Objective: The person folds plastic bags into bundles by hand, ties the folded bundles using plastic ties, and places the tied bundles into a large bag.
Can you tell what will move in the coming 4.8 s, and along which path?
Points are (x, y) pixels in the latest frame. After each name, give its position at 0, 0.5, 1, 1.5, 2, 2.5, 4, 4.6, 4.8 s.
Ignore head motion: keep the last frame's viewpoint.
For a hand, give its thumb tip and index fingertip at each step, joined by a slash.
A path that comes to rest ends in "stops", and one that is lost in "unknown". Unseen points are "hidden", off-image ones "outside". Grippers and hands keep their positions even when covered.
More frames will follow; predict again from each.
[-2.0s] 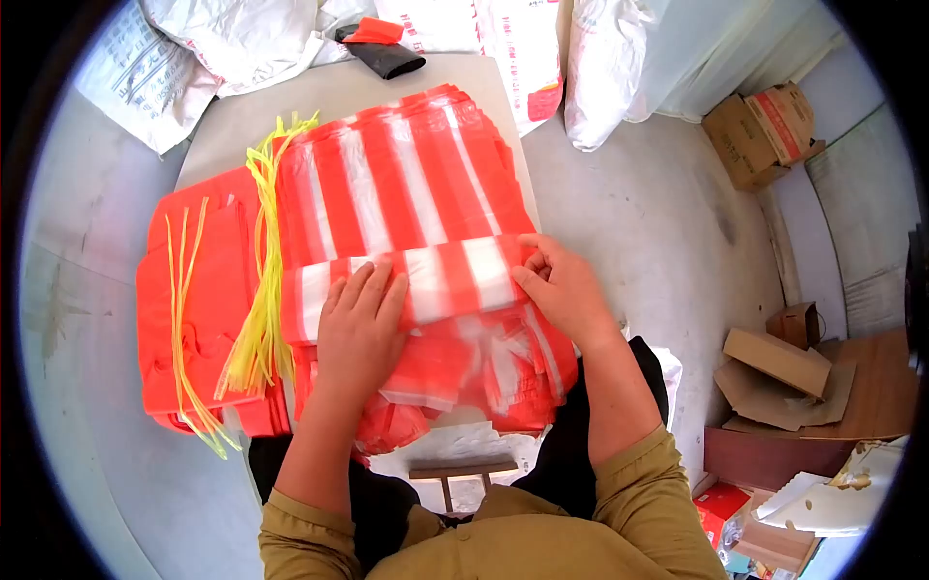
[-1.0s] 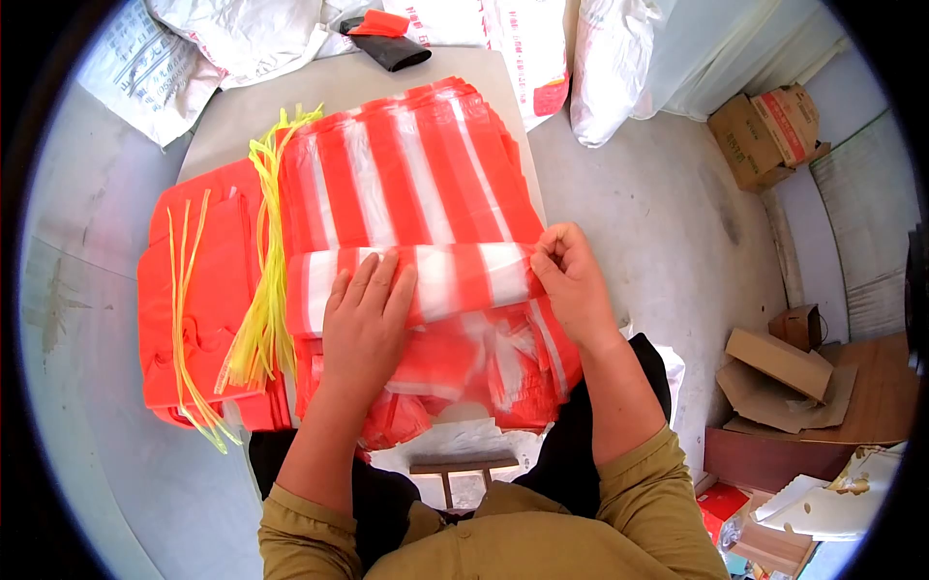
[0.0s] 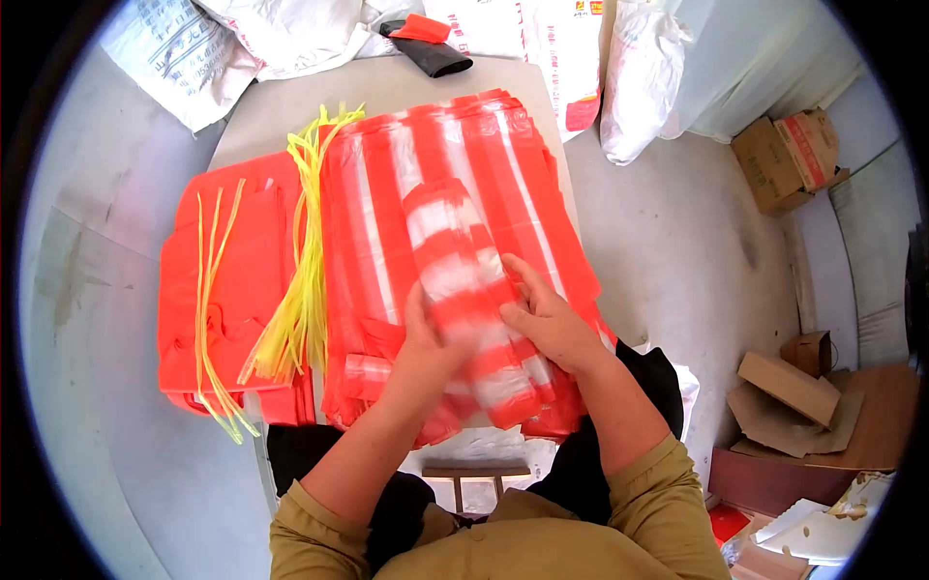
red and white striped plastic bag bundle: (467, 302) (466, 296) (462, 301) (452, 316) (453, 317) (460, 308) (458, 305) (463, 272) (474, 220)
left hand: (473, 334)/(427, 280) (466, 326)/(432, 284) (432, 344)/(443, 327) (410, 329)/(439, 312) (406, 322)/(449, 305) (392, 322)/(423, 309) (381, 326)/(374, 292) (355, 265)/(345, 193) (364, 101)/(366, 22)
right hand: (500, 307)/(501, 262) (495, 332)/(497, 273) (504, 331)/(503, 271) (485, 341)/(491, 275) (512, 329)/(505, 269) (549, 293)/(546, 240) (567, 258)/(572, 230) (577, 297)/(581, 268) (477, 436)/(460, 414)

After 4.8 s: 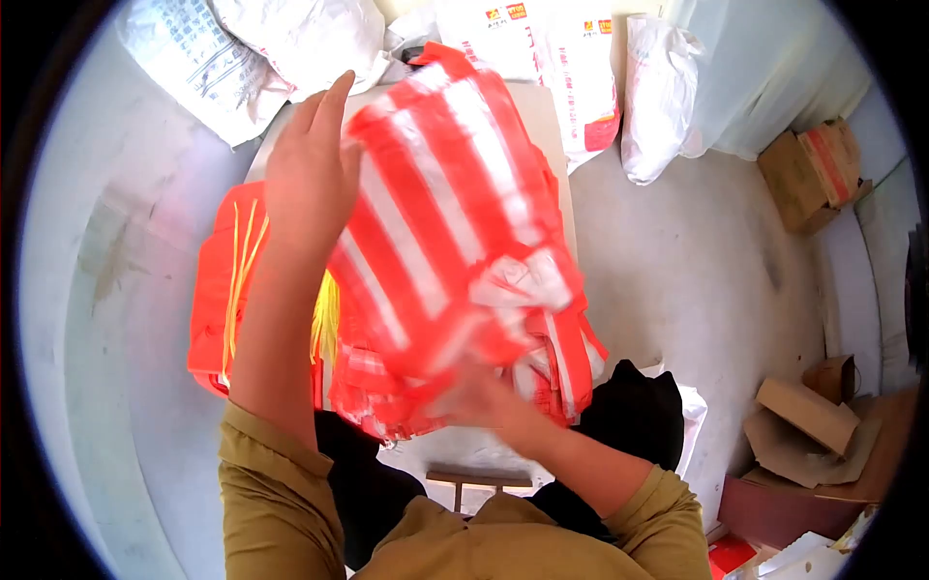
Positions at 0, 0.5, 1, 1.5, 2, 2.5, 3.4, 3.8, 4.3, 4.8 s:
red and white striped plastic bag bundle: (443, 232) (430, 283) (423, 297) (437, 294) (436, 301) (430, 297) (428, 302) stops
left hand: (353, 138)/(348, 76) (407, 342)/(395, 296) (359, 378)/(363, 366) (429, 379)/(433, 342) (401, 376)/(424, 350) (404, 378)/(416, 353) (409, 349)/(411, 346) (332, 337)/(337, 317) (318, 312)/(324, 296) (348, 325)/(326, 303)
right hand: (452, 426)/(440, 405) (493, 309)/(501, 261) (507, 341)/(504, 293) (500, 364)/(480, 340) (503, 363)/(491, 346) (447, 391)/(446, 380) (447, 363)/(438, 341) (453, 326)/(453, 324) (458, 313)/(453, 322) (464, 310)/(457, 315)

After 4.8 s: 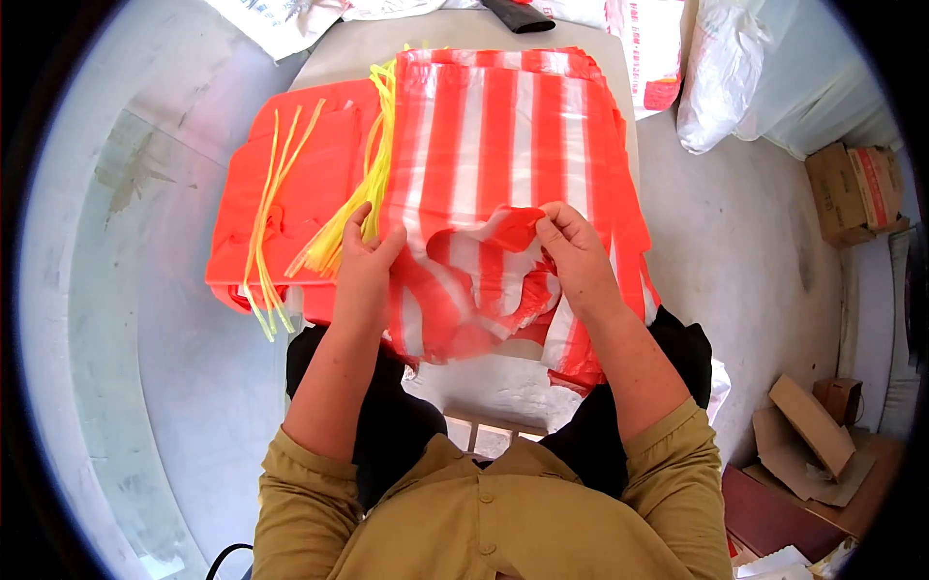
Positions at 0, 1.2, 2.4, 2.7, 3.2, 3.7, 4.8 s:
red and white striped plastic bag bundle: (491, 206) (490, 189) (505, 200) (507, 199) (506, 200) (500, 201) (488, 185)
left hand: (402, 227)/(376, 205) (469, 246)/(484, 233) (471, 238)/(472, 244) (471, 234)/(474, 243) (469, 230)/(472, 240) (478, 268)/(483, 258) (480, 295)/(483, 281)
right hand: (534, 224)/(525, 229) (512, 290)/(510, 285) (619, 229)/(618, 212) (621, 223)/(618, 203) (619, 226)/(614, 208) (606, 297)/(581, 298) (540, 247)/(524, 228)

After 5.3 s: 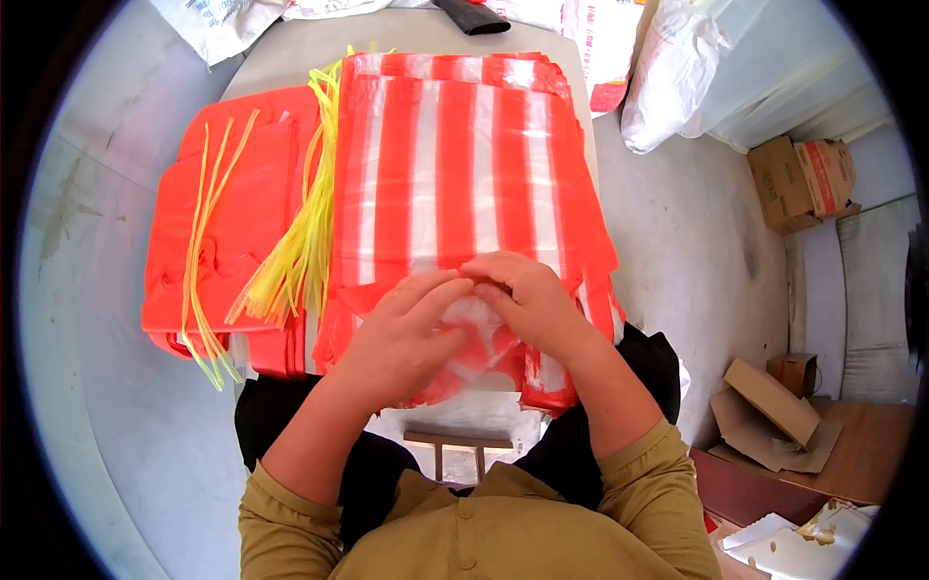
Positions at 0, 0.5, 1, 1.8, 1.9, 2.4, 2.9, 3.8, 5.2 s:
red and white striped plastic bag bundle: (453, 210) (454, 206) (454, 207) (455, 207) (455, 207) (457, 205) (461, 206) (458, 200) (463, 239)
left hand: (448, 341)/(452, 334) (450, 335)/(458, 324) (462, 337)/(470, 327) (462, 308)/(466, 297) (458, 299)/(458, 289) (453, 291)/(450, 276) (442, 310)/(458, 277) (439, 302)/(455, 279) (371, 291)/(358, 287)
right hand: (479, 288)/(466, 265) (493, 289)/(481, 254) (480, 294)/(469, 260) (474, 291)/(463, 246) (480, 286)/(468, 243) (493, 329)/(478, 304) (582, 263)/(554, 248) (505, 303)/(486, 280) (577, 321)/(567, 295)

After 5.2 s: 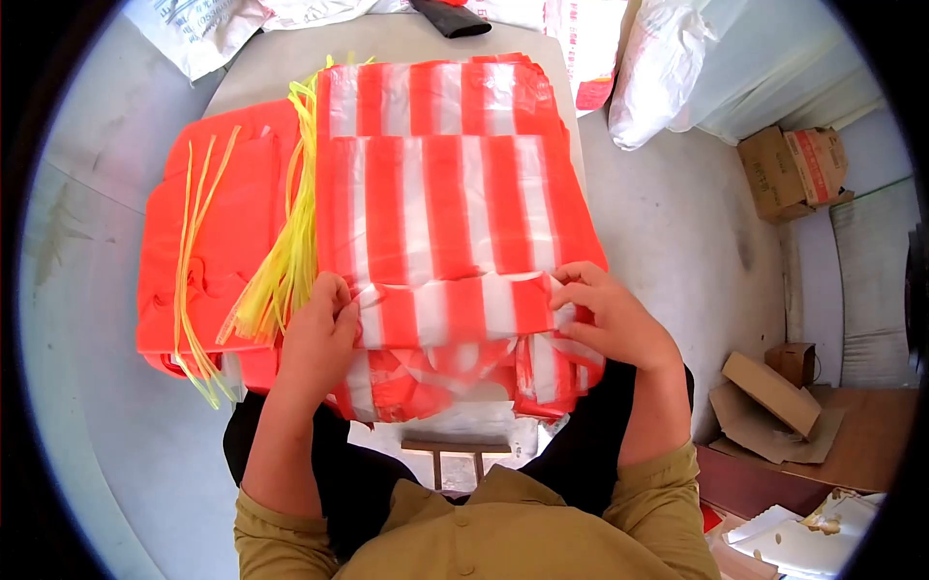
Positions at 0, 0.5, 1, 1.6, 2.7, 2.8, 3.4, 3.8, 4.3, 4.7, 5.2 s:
red and white striped plastic bag bundle: (447, 249) (445, 249) (445, 240) (451, 253) (447, 246) (448, 246) (446, 237) (458, 265) (461, 257) (455, 252) (489, 249)
left hand: (357, 306)/(344, 303) (356, 350)/(359, 304) (346, 335)/(364, 299) (330, 261)/(326, 258) (333, 269)/(316, 239) (351, 296)/(332, 243) (333, 296)/(343, 266) (338, 252)/(333, 240) (430, 296)/(448, 249) (396, 270)/(410, 236) (465, 318)/(455, 279)
right hand: (568, 328)/(557, 302) (575, 316)/(552, 290) (569, 307)/(553, 280) (565, 235)/(562, 232) (553, 299)/(540, 267) (548, 298)/(531, 265) (561, 282)/(538, 256) (579, 251)/(574, 235) (494, 296)/(478, 244) (559, 276)/(546, 243) (589, 205)/(560, 190)

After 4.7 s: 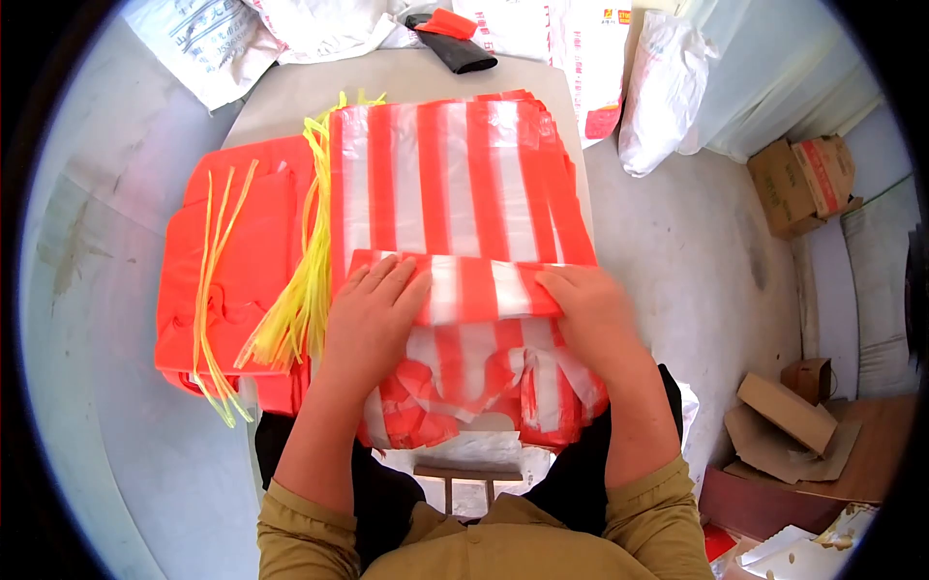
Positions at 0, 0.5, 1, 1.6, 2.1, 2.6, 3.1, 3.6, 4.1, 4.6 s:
red and white striped plastic bag bundle: (462, 289) (493, 286) (483, 299) (481, 301) (484, 305) (486, 309) (487, 308) (469, 325) (480, 308) (478, 307)
yellow plastic tie: (206, 287) (206, 287) (206, 287) (206, 287) (206, 287) (206, 287) (206, 287) (206, 287) (206, 287) (218, 304)
left hand: (405, 305)/(418, 274) (470, 352)/(463, 314) (480, 372)/(447, 307) (486, 384)/(443, 302) (483, 400)/(488, 332) (488, 391)/(479, 322) (482, 395)/(473, 322) (463, 418)/(464, 350) (393, 453)/(427, 427) (199, 327)/(187, 315)
right hand: (563, 310)/(549, 278) (588, 241)/(563, 226) (503, 324)/(510, 267) (487, 311)/(511, 242) (479, 244)/(485, 198) (467, 286)/(454, 248) (521, 301)/(542, 248) (468, 314)/(512, 245) (472, 308)/(509, 248) (470, 309)/(507, 254)

